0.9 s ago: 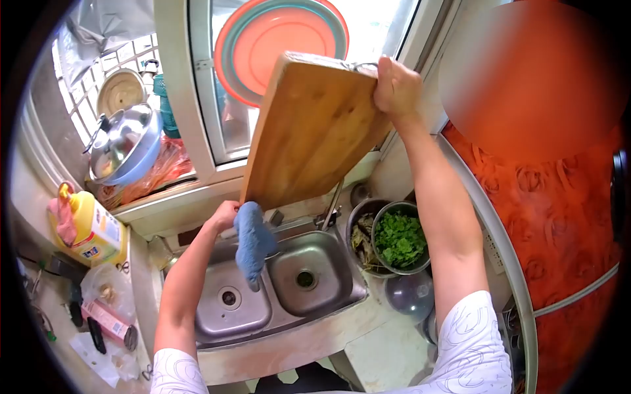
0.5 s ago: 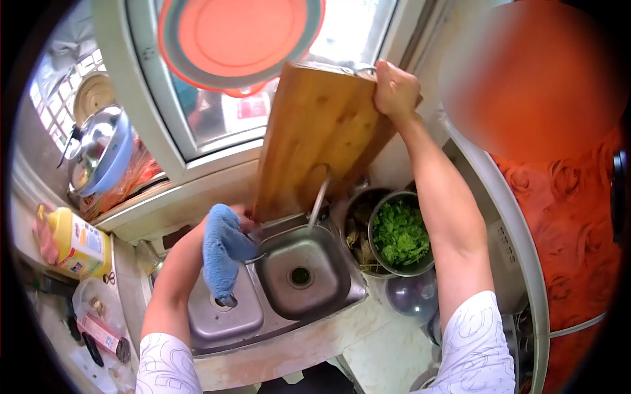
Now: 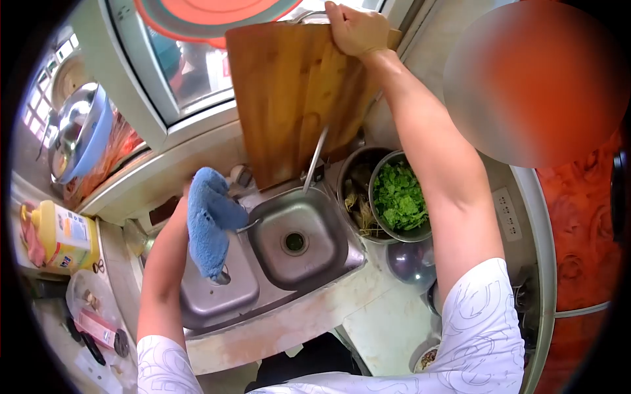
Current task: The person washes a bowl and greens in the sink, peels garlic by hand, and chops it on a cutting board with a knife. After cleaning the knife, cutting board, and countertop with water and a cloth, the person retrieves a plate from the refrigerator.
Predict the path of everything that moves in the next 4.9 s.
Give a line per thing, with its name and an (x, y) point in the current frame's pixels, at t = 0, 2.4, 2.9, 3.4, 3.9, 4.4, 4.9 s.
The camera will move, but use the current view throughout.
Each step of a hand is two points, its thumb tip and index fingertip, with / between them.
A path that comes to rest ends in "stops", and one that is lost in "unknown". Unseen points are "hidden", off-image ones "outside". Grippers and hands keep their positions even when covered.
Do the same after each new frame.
wooden cutting board: (301, 98) (284, 86) stops
left hand: (220, 186)/(218, 185) (257, 331)/(239, 323) (246, 341)/(244, 334) outside (336, 341)/(333, 330) (395, 377)/(396, 373) (400, 383)/(412, 373)
right hand: (322, 6)/(337, 21) (450, 389)/(448, 389) outside outside outside (395, 389)/(394, 388) (396, 388)/(394, 389)

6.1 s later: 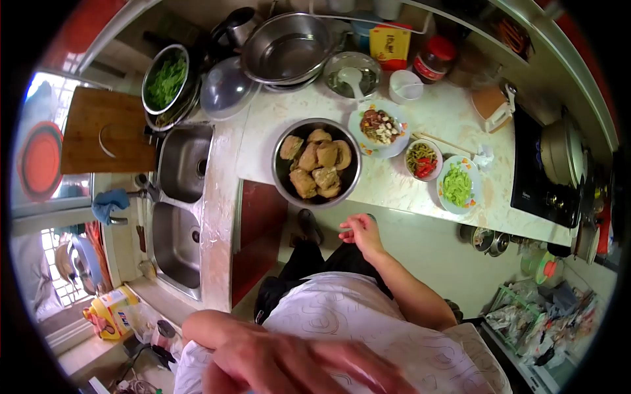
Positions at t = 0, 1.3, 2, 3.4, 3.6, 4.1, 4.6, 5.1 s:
steel bowl of meat chunks: (317, 164) (347, 237) (454, 281) (328, 217) (281, 175) (263, 164) (277, 206) (293, 211)
blue cloth: (110, 203) (97, 203) (284, 124) (212, 154) (203, 192) (210, 200) stops
chunk of cooked meat: (327, 155) (327, 155) (327, 155) (327, 155) (327, 155) (327, 155) (299, 180) (237, 325)
left hand: outside (97, 202)/(96, 200) (317, 141)/(311, 124) (231, 177)/(225, 157) (220, 208)/(212, 189) (233, 190)/(230, 175) (294, 185)/(310, 171) (243, 323)/(264, 272)
right hand: (350, 216)/(348, 220) (406, 266)/(409, 258) (442, 317)/(445, 313) (381, 248)/(386, 239) (341, 199)/(340, 194) (322, 184)/(321, 182) (331, 215)/(330, 213) (360, 237)/(359, 231)

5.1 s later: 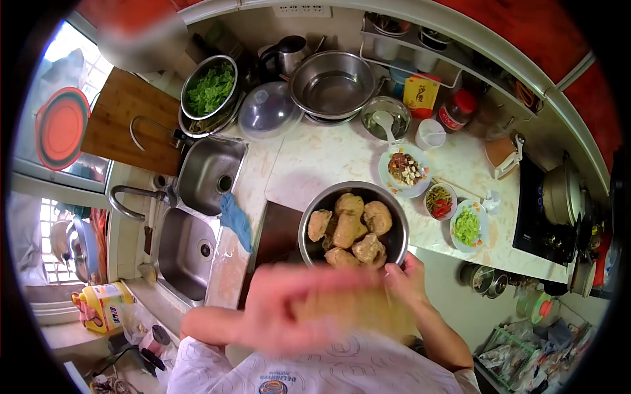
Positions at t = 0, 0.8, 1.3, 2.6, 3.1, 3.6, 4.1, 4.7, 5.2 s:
steel bowl of meat chunks: (353, 230) (389, 246) (420, 244) (472, 159) stops
blue cloth: (235, 220) (235, 220) (235, 220) (233, 213) (207, 286) (270, 174) (293, 181) (293, 181) hidden
chunk of cooked meat: (350, 310) (397, 231) (429, 232) (429, 232) hidden hidden hidden hidden hidden
left hand: (342, 313)/(362, 268) (390, 243)/(411, 218) (379, 241)/(384, 221) (237, 223)/(222, 213) (210, 295)/(203, 287) (266, 170)/(263, 169) (348, 288)/(348, 271) (504, 332)/(513, 326) (519, 339)/(520, 334)
right hand: (388, 264)/(386, 259) (411, 280)/(409, 272) (434, 278)/(433, 272) (480, 181)/(477, 182) (418, 310)/(418, 313) (402, 304)/(402, 303) (427, 332)/(424, 332) (516, 324)/(511, 308) (508, 314)/(513, 314)

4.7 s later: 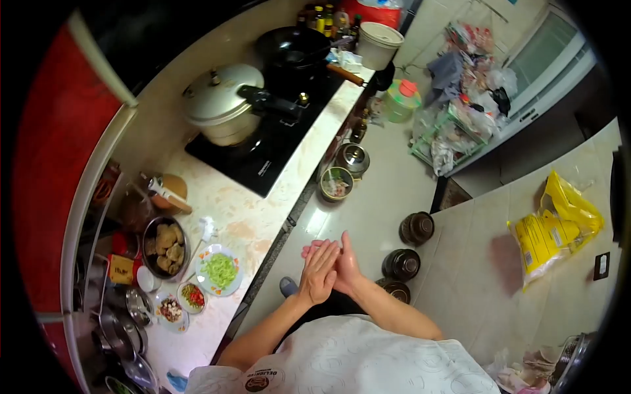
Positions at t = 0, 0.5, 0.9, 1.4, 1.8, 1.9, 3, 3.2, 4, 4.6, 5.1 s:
left hand: (337, 268)/(336, 248) (388, 201)/(386, 193) (351, 186)/(343, 193) (374, 143)/(372, 152) (379, 135)/(377, 138) (384, 141)/(383, 145) (417, 77)/(415, 78) (426, 37)/(425, 40) outside stops
right hand: (343, 233)/(313, 244) (364, 188)/(372, 175) (406, 145)/(402, 144) (442, 72)/(442, 74) (429, 7)/(435, 4) outside (471, 22)/(475, 25) (480, 30)/(483, 32) outside outside outside

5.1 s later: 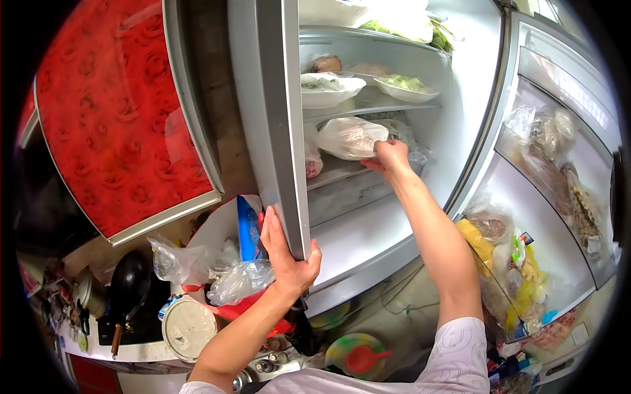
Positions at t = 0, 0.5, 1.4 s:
plastic-wrapped white plate of food: (327, 91) (327, 91) (364, 96)
left hand: (309, 245)/(271, 216) (313, 247)/(273, 216) (315, 295)/(275, 256)
right hand: (374, 146)/(374, 141) (388, 111)/(391, 121) (413, 94)/(405, 94)

